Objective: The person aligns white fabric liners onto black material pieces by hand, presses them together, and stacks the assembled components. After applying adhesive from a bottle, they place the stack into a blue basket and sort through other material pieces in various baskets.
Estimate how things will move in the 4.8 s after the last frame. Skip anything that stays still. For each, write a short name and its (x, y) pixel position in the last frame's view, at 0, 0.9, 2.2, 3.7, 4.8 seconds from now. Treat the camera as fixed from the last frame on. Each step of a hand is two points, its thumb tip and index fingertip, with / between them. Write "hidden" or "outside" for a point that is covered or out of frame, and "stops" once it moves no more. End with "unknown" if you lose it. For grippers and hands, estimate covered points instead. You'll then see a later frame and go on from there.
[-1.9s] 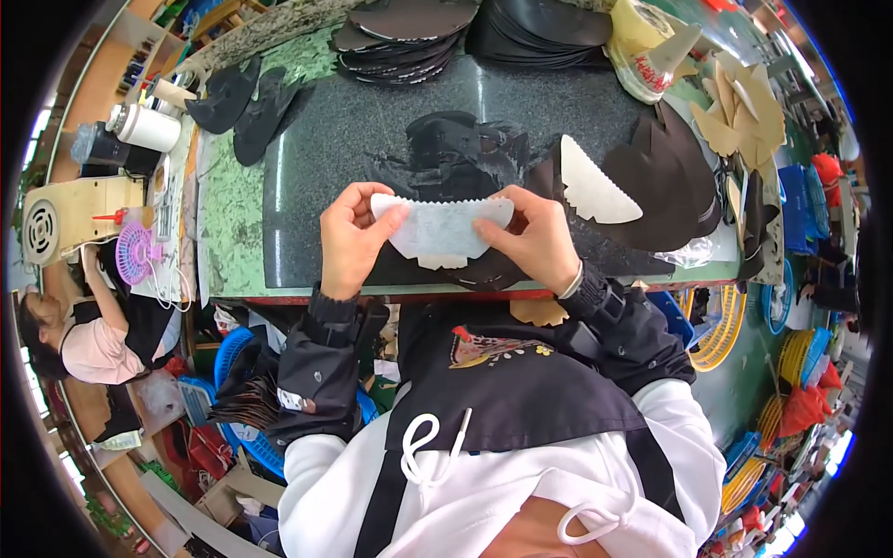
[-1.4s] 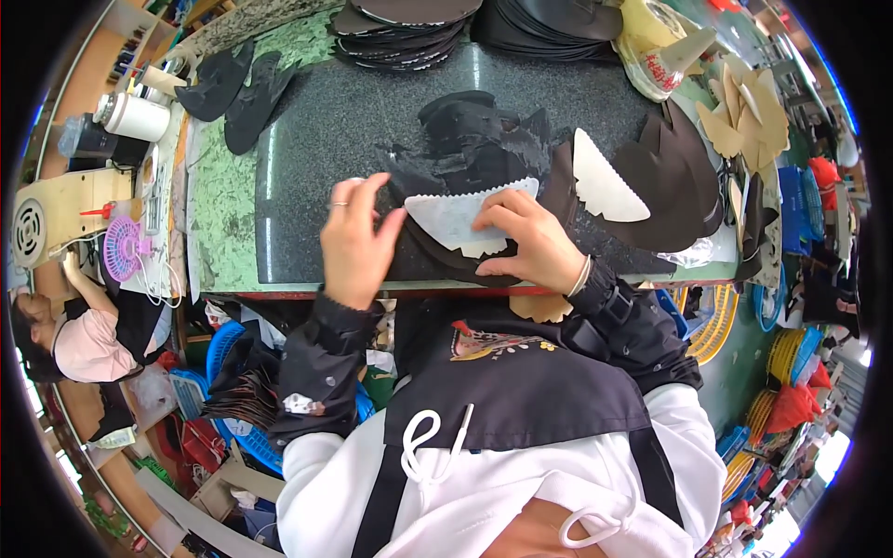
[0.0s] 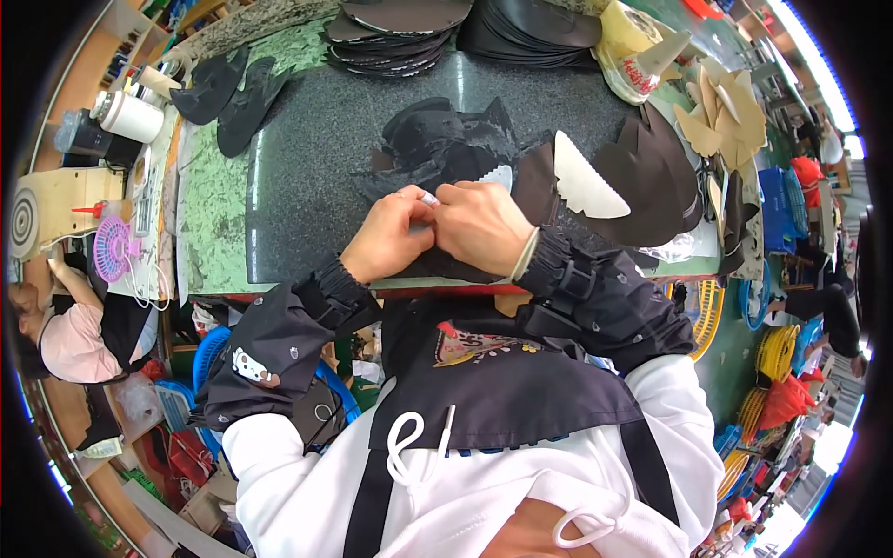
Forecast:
white serrated fabric liner: (491, 181) (519, 201) (519, 201) (519, 201) hidden
dark brown leather piece: (646, 179) (676, 169) (521, 211) (514, 189) (454, 188)
left hand: (433, 233)/(440, 224) (540, 229)/(542, 169) (479, 199)/(481, 174) (567, 106)/(547, 103) (401, 183)/(402, 193)
right hand: (450, 230)/(444, 216) (715, 172)/(722, 186) (490, 190)/(482, 193) (627, 318)/(635, 323) (505, 162)/(512, 160)

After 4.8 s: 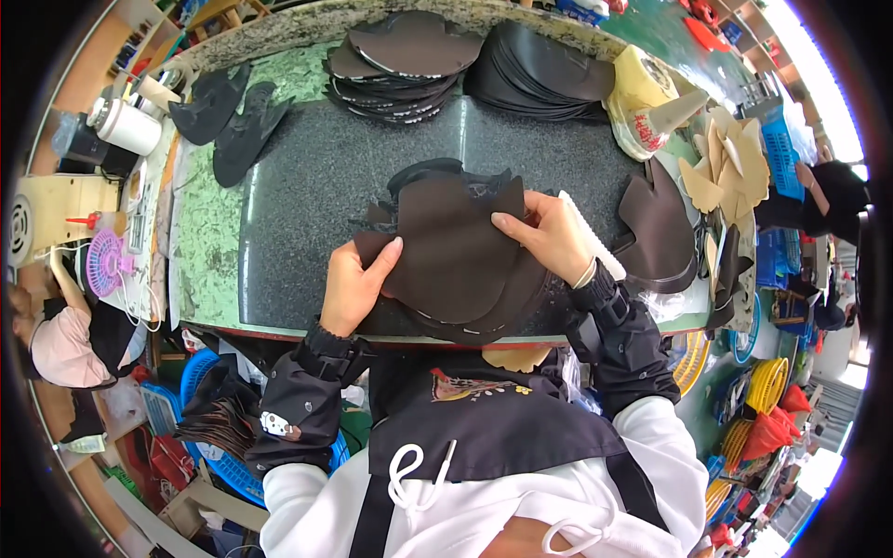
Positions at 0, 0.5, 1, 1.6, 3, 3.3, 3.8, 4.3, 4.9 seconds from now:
yellow glue container with cone: (646, 103) (646, 103) (643, 106) (708, 122) (740, 224) stops
stack of black leather pieces: (537, 73) (537, 73) (537, 73) (537, 73) (536, 61) (535, 67) (562, 98) (484, 175) (292, 414)
left hand: (397, 241)/(397, 248) (393, 250)/(380, 242) (402, 290)/(397, 244) (489, 169)/(505, 102) (554, 106)/(539, 62) (514, 54)/(498, 54) (531, 88)/(533, 69) (381, 294)/(327, 181) (289, 477)/(283, 452)
right hand: (503, 221)/(510, 217) (433, 290)/(420, 240) (669, 99)/(683, 97) (787, 135)/(774, 129) (583, 37)/(559, 50) (569, 81)/(566, 77) (593, 156)/(589, 111) (642, 247)/(596, 185) (391, 434)/(350, 412)

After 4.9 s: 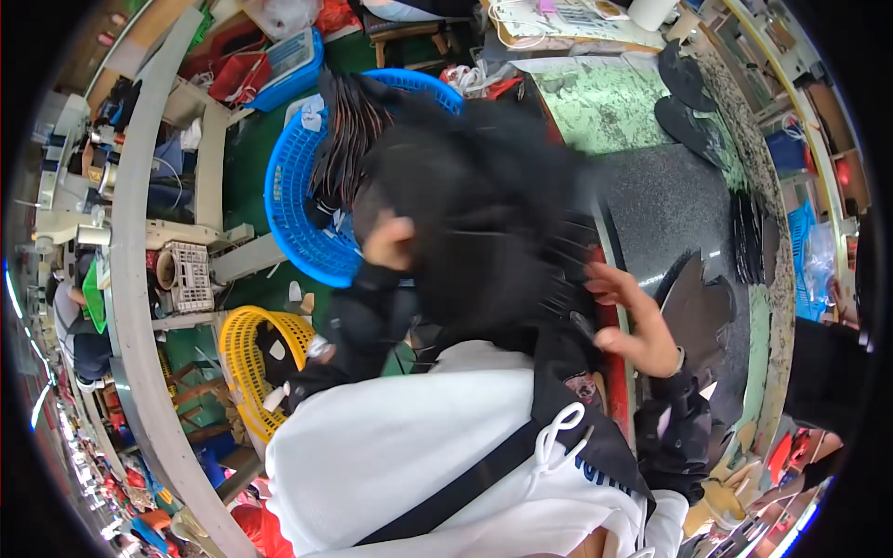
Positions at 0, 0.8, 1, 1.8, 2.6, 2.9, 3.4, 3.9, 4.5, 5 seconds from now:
white serrated fabric liner: (699, 421) (699, 421) (699, 421) (706, 407) (741, 420) (743, 415) (733, 408) (742, 353) (709, 349) (715, 364)
stack of black leather pieces: (481, 216) (457, 135) hidden hidden hidden hidden hidden hidden hidden hidden
black notched fabric piece: (691, 128) (691, 128) (691, 128) (734, 316) (717, 324) stops
tan backing paper: hidden hidden hidden hidden (737, 415) (734, 407) (698, 437) hidden hidden hidden
left hand: (397, 225)/(431, 212) (436, 124)/(426, 89) (661, 155)/(690, 136) (709, 342)/(729, 344) (733, 407)/(751, 401) (735, 394)/(750, 399) (748, 360)/(738, 367) (731, 320)/(725, 318) (693, 317)/(691, 310) (675, 307)/(689, 293)
right hand: (596, 349)/(589, 301) (680, 396)/(694, 378) (654, 377)/(682, 356) (687, 403)/(705, 403) (740, 434)/(739, 423) (742, 409)/(736, 406) (674, 466)/(677, 464) (731, 403)/(720, 368) (689, 365)/(701, 362) (702, 402)/(708, 413)

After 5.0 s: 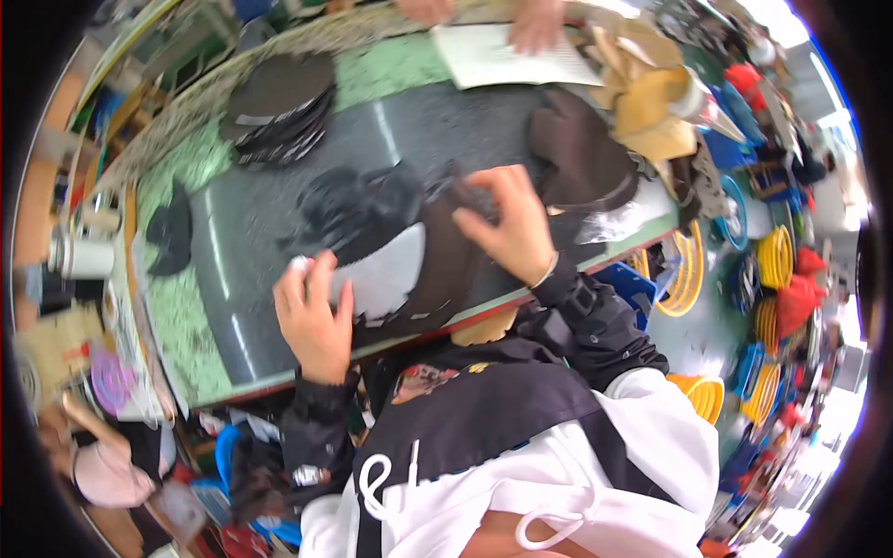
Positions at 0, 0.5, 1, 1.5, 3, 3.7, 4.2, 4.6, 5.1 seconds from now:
dark brown leather piece: (579, 146) (581, 148) (451, 230) (454, 231) (442, 209) (452, 226) (419, 280) (403, 272) (394, 257)
left hand: (344, 286)/(324, 271) (393, 298)/(379, 270) (415, 249)/(414, 216) (400, 253)/(401, 234) (422, 158)/(410, 174) (510, 352)/(483, 317) (357, 341)/(345, 314) (326, 293)/(324, 294) (323, 262)/(329, 269)
right hand: (473, 203)/(491, 183) (634, 165)/(640, 177) (426, 242)/(421, 237) (417, 247)/(417, 255) (487, 290)/(465, 271) (508, 206)/(455, 214) (468, 285)/(423, 259) (429, 218)/(441, 226) (422, 200)/(427, 191)

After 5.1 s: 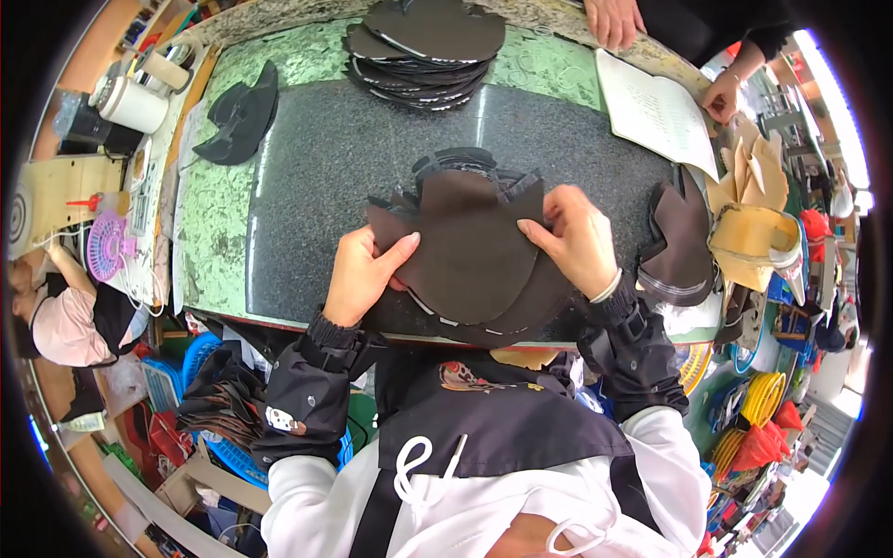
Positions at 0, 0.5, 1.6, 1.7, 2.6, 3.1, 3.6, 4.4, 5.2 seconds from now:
white serrated fabric liner: hidden hidden hidden hidden hidden (685, 235) (604, 321) (597, 360) (467, 290)
dark brown leather piece: (465, 248) (474, 228) (464, 230) (464, 230) (464, 230) (464, 230) hidden hidden hidden
black notched fabric piece: (240, 117) (240, 117) (256, 99) (258, 98) (466, 228) (474, 220) stops
left hand: (416, 234)/(414, 241) (421, 199)/(399, 193) (295, 122)/(295, 117) (279, 127)/(276, 126) (456, 315)/(469, 301) (547, 309)/(561, 268) (565, 285)/(583, 259) (525, 320)/(509, 292) (441, 278)/(428, 252)
right hand: (538, 221)/(547, 215) (446, 313)/(425, 246) (458, 271)/(451, 219) (459, 272)/(451, 221) (701, 170)/(704, 168) (676, 224)/(677, 211) (580, 286)/(582, 274) (611, 346)/(596, 298) (504, 251)/(522, 224)

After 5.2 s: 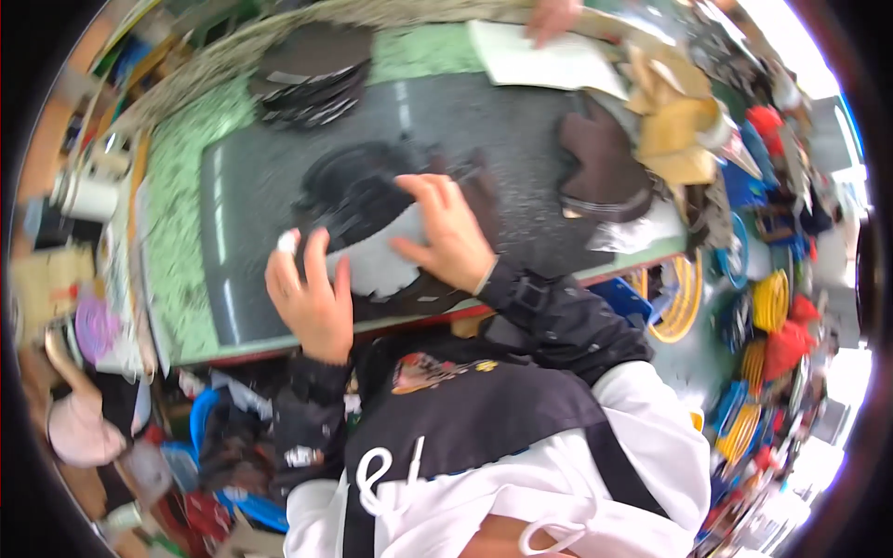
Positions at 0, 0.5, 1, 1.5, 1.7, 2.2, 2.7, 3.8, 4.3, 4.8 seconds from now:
dark brown leather piece: (603, 160) (604, 168) (508, 235) (472, 246) (471, 243) (458, 211) (499, 266) (418, 290) (382, 226) (370, 215)
clear plastic backing film: hidden hidden hidden hidden hidden (456, 270) (593, 353) hidden hidden hidden
left hand: (366, 264)/(345, 243) (435, 270)/(422, 227) (457, 232)/(456, 198) (415, 233)/(417, 222) (418, 240)/(420, 230) (391, 161)/(388, 160) (530, 216)/(538, 198) (353, 295)/(346, 288) (335, 247)/(338, 250) (330, 236)/(335, 239)
right hand: (414, 221)/(419, 190) (642, 183)/(647, 198) (472, 215)/(463, 216) (434, 229)/(430, 242) (430, 235)/(428, 249) (485, 311)/(496, 316) (586, 267)/(549, 273) (478, 214)/(469, 209) (427, 173)/(455, 174) (416, 180)/(419, 159)

